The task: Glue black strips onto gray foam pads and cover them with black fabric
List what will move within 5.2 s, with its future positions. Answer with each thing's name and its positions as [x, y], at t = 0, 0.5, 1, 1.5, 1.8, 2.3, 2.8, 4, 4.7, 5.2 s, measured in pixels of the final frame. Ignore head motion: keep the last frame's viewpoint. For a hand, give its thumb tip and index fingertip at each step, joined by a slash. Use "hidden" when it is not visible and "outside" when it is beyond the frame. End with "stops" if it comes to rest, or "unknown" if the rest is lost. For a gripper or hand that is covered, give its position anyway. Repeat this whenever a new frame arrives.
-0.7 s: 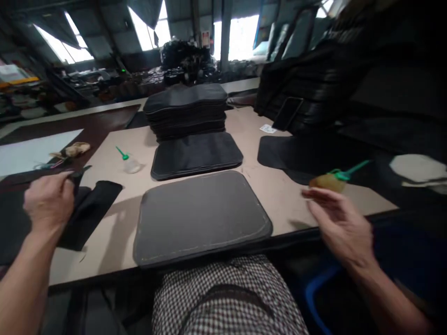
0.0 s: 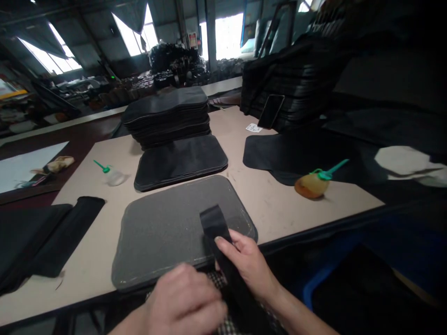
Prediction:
black fabric strip: [223, 249] [214, 244] [212, 219] [210, 218] [210, 217] [208, 217] [208, 216] [204, 214] stops
black fabric strip: hidden hidden hidden hidden hidden hidden hidden hidden [118, 254] [157, 279]
black fabric strip: hidden hidden hidden hidden hidden hidden hidden hidden [131, 225] [166, 246]
left hand: [210, 320]/[226, 299] [202, 213]/[196, 216] [197, 180]/[195, 183] [199, 180]/[198, 180] [200, 181]/[200, 182] [200, 191]/[200, 186] [200, 193]/[200, 187] [68, 240]/[80, 236] [73, 245]/[86, 239] [132, 254]/[141, 253]
right hand: [217, 239]/[213, 247] [216, 245]/[209, 244] [224, 230]/[222, 223] [220, 233]/[216, 224] [219, 236]/[216, 225] [217, 244]/[217, 225] [219, 247]/[215, 233] unknown

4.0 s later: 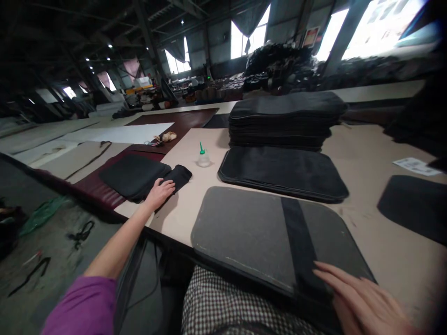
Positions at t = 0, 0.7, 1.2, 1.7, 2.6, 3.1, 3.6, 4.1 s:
black fabric strip: hidden [237, 230] [270, 278] [235, 253] [239, 262] [245, 241] [246, 235] [246, 233]
black fabric strip: hidden [217, 205] [241, 243] [189, 177] [155, 176] stops
left hand: [172, 191]/[178, 193] [211, 201]/[212, 201] [244, 236]/[245, 239] [183, 174]/[182, 173] [215, 232]/[224, 235] [231, 216]/[235, 211] [235, 206]/[229, 207] [230, 194]/[227, 197]

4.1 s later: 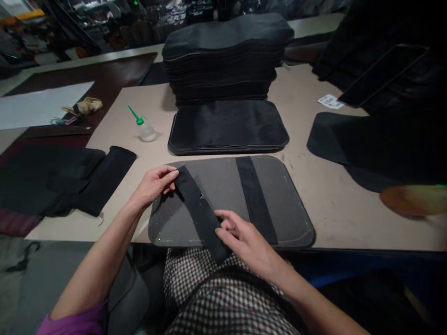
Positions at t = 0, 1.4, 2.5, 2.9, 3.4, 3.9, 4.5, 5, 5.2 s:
amber glue bottle with green nozzle: [413, 200] [413, 200] [413, 200] [413, 200] [413, 200] [413, 200] [438, 209] outside outside
black fabric strip: [203, 214] [192, 202] [186, 203] [185, 207] [188, 203] [196, 172] stops
black fabric sheet with printed lettering: [377, 144] [377, 144] [377, 144] [377, 144] [377, 144] [377, 144] [387, 151] [412, 156] [430, 148]
left hand: [179, 173]/[179, 176] [188, 162]/[186, 163] [185, 173]/[186, 167] [186, 170]/[186, 168] [185, 163]/[184, 160] [298, 170]/[296, 165] [336, 145]/[332, 145] [382, 117]/[368, 121] [424, 104]/[404, 107]
right hand: [219, 230]/[214, 218] [198, 224]/[199, 221] [191, 235]/[192, 232] [197, 243]/[195, 249] [297, 261]/[285, 253] [438, 225]/outside outside outside outside

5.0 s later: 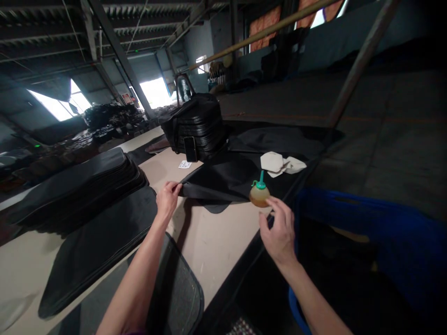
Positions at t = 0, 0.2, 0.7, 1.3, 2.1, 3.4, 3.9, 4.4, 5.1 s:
black fabric sheet with printed lettering: [222, 181] [219, 177] [197, 171] [138, 232] [134, 279] [122, 303] [137, 314] [136, 314] [134, 314]
left hand: [180, 184]/[181, 185] [178, 180]/[178, 180] [146, 174]/[145, 176] [7, 328]/[9, 293] outside outside outside outside outside
right hand: [257, 212]/[262, 200] [226, 218]/[221, 218] [226, 186]/[225, 186] [205, 225]/[202, 206] [174, 244]/[171, 231] [140, 278]/[145, 258] [161, 293]/[159, 271] [163, 288]/[162, 268] [158, 292]/[160, 272]

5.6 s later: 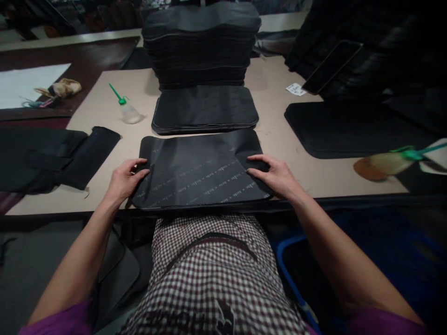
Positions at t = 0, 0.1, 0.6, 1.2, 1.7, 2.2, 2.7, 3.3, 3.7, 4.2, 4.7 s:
black fabric sheet with printed lettering: [200, 170] [200, 170] [203, 173] [204, 175] [202, 174] [206, 173] [210, 176] [210, 175] [207, 174] [201, 174] [205, 171]
left hand: [148, 171]/[147, 162] [149, 171]/[147, 162] [148, 171]/[149, 161] [147, 173]/[147, 162] [146, 173]/[145, 164] [170, 171]/[173, 152] [173, 171]/[174, 152] [187, 157]/[182, 140] [172, 153]/[166, 138] [155, 156]/[148, 140] [214, 203]/[227, 187]
right hand: [249, 170]/[249, 160] [250, 170]/[249, 160] [249, 172]/[248, 162] [247, 173]/[247, 163] [250, 170]/[252, 159] [254, 171]/[249, 162] [276, 159]/[266, 154] [234, 149]/[234, 136] [234, 150]/[235, 137] [265, 141]/[262, 131] [294, 192]/[278, 183]

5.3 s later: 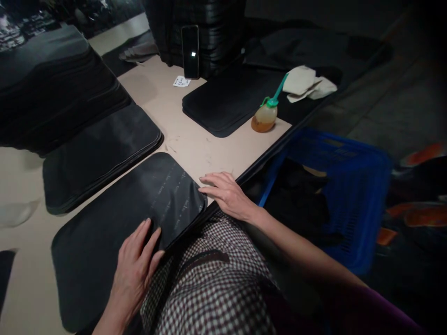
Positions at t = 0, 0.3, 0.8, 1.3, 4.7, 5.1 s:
black fabric sheet with printed lettering: [126, 228] [126, 228] [123, 229] [123, 233] [143, 228] [137, 224]
left hand: [158, 250]/[160, 229] [158, 251]/[160, 230] [158, 251]/[161, 229] [160, 251]/[161, 231] [32, 273]/[40, 259] [97, 267]/[86, 245]
right hand: [213, 192]/[199, 192] [210, 192]/[199, 191] [207, 198]/[197, 191] [192, 197]/[185, 190] [178, 179]/[188, 174] [175, 183]/[184, 175]

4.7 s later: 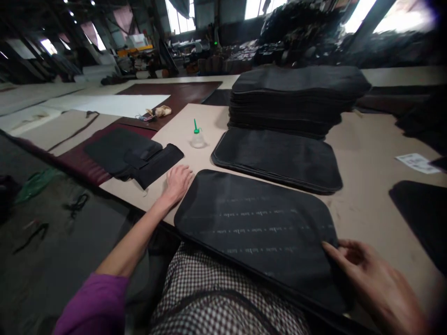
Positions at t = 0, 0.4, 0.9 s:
black fabric sheet with printed lettering: [255, 233] [254, 225] [245, 221]
left hand: [194, 178]/[197, 174] [212, 214]/[216, 194] [211, 215]/[214, 193]
right hand: [327, 244]/[338, 251] [326, 245]/[338, 248] [334, 252]/[344, 248]

